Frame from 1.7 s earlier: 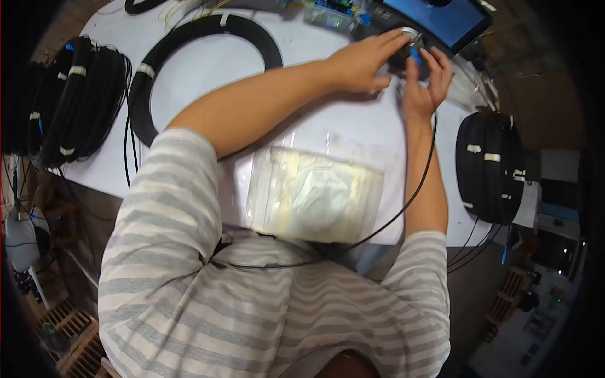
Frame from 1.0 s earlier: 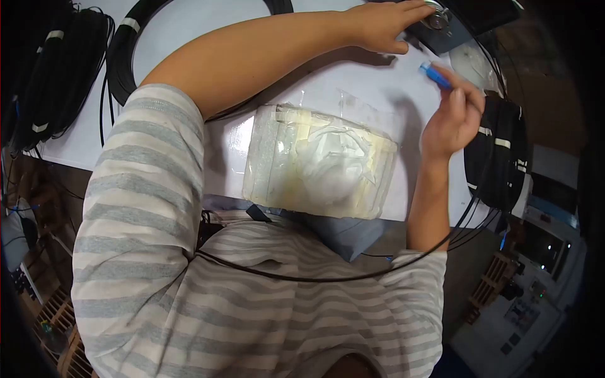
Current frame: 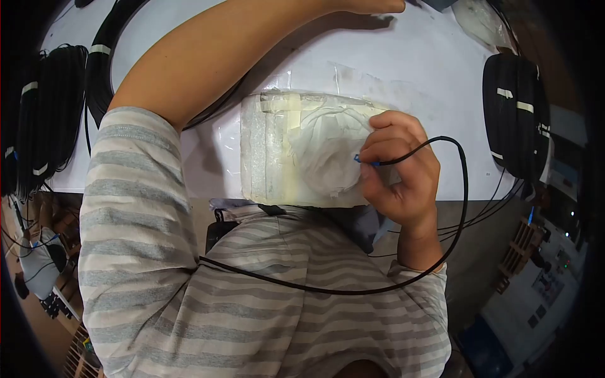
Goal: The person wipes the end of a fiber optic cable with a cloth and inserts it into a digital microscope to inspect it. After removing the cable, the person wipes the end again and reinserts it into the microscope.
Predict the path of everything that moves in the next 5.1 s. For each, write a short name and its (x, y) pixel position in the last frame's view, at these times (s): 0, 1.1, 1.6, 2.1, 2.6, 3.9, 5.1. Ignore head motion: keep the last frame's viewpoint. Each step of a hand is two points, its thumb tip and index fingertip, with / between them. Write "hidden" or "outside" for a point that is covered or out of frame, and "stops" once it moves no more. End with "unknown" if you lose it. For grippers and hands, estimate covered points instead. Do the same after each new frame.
right hand: (366, 164)/(366, 156) (358, 157)/(360, 154) (359, 155)/(362, 154) (363, 153)/(367, 151) (364, 157)/(368, 154) (360, 158)/(362, 157) (360, 155)/(362, 155)

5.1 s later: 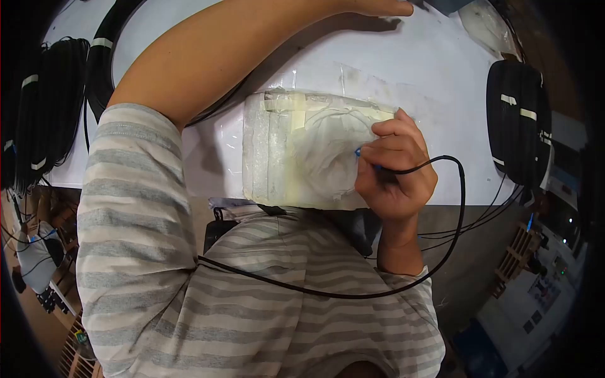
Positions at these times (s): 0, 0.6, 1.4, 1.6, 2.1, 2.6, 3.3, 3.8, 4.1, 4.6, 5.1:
black fiber optic cable end with blue connector: (368, 161) (370, 167) (371, 166) (370, 163) (370, 162) (370, 162) (370, 163) (380, 154) (382, 166) (379, 167) (378, 161)
right hand: (365, 158)/(368, 158) (365, 161)/(369, 160) (366, 158)/(370, 157) (365, 157)/(370, 156) (365, 157)/(369, 155) (362, 158)/(366, 155) (360, 157)/(365, 157) (372, 161)/(381, 153) (371, 167)/(368, 156) (372, 175)/(367, 161) (367, 168)/(364, 158)

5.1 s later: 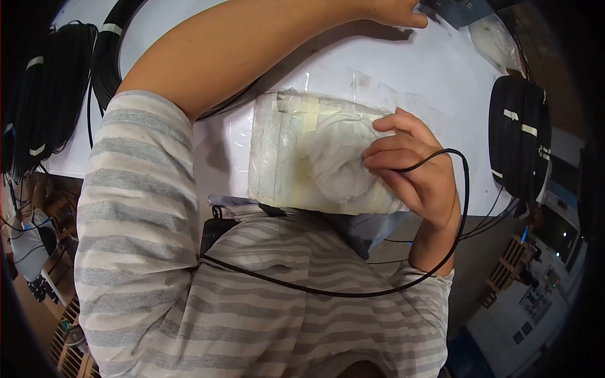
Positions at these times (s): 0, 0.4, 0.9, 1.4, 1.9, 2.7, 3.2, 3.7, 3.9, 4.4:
right hand: (374, 175)/(372, 165) (381, 173)/(379, 162) (375, 174)/(373, 163) (373, 175)/(371, 166) (381, 171)/(380, 160) (376, 172)/(373, 161) (369, 181)/(376, 167) (364, 175)/(374, 163) (364, 176)/(374, 163) (361, 179)/(371, 165)

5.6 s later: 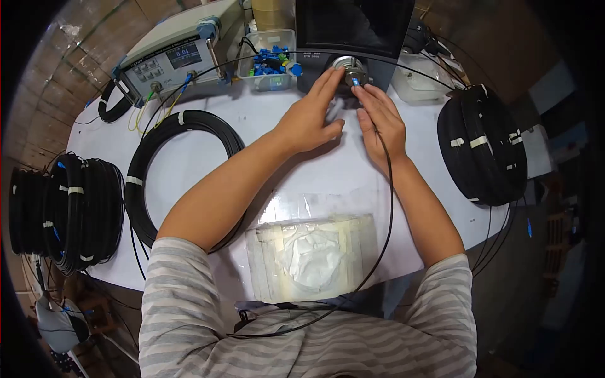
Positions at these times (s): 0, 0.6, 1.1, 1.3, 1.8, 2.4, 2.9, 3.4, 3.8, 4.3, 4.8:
right hand: (358, 110)/(356, 88) (356, 107)/(354, 87) (354, 93)/(352, 78) (353, 94)/(357, 75) (343, 87)/(360, 62) (343, 88)/(358, 62) (342, 87)/(362, 65) unknown

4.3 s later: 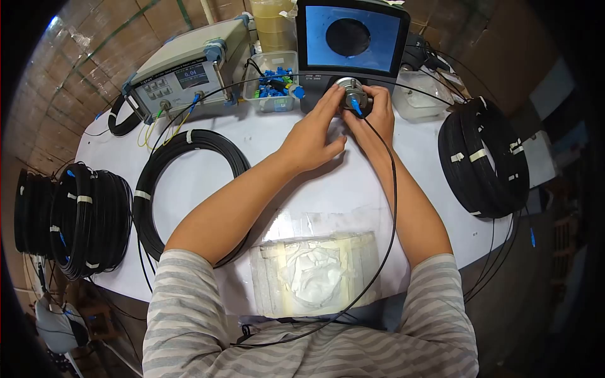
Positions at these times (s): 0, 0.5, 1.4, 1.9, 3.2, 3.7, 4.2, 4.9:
black fiber optic cable end with blue connector: (355, 107) (355, 107) (355, 107) (355, 107) (357, 108) (344, 237) (339, 277) (339, 275)
left hand: (342, 140)/(341, 86) (342, 141)/(342, 87) (339, 139)/(330, 87) (336, 144)/(333, 101) (335, 155)/(335, 130) (334, 155)/(335, 128) (337, 157)/(338, 129) (341, 165)/(338, 140)
right hand: (343, 111)/(364, 89) (347, 113)/(358, 85) (354, 117)/(374, 84) (352, 118)/(371, 88) (350, 114)/(351, 97) (341, 240)/(334, 234) (331, 277)/(327, 272) (332, 278)/(330, 275)

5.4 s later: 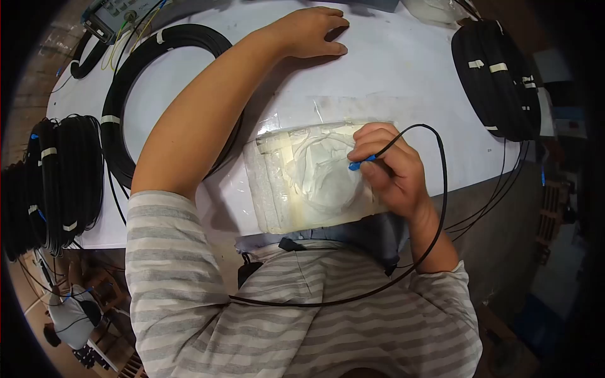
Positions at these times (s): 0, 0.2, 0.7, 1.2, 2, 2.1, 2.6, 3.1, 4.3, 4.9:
black fiber optic cable end with blue connector: (361, 163) (363, 165) (367, 163) (367, 162) (366, 163) (365, 161) (357, 167) (365, 159) (353, 174) (361, 183)
right hand: (361, 166)/(355, 159) (356, 177)/(356, 160) (350, 168)/(360, 159) (349, 168)/(359, 164) (352, 166)/(360, 162) (352, 164)/(359, 160) (346, 169)/(353, 165) (352, 163)/(361, 161) (346, 186)/(349, 171) (355, 193)/(358, 179)

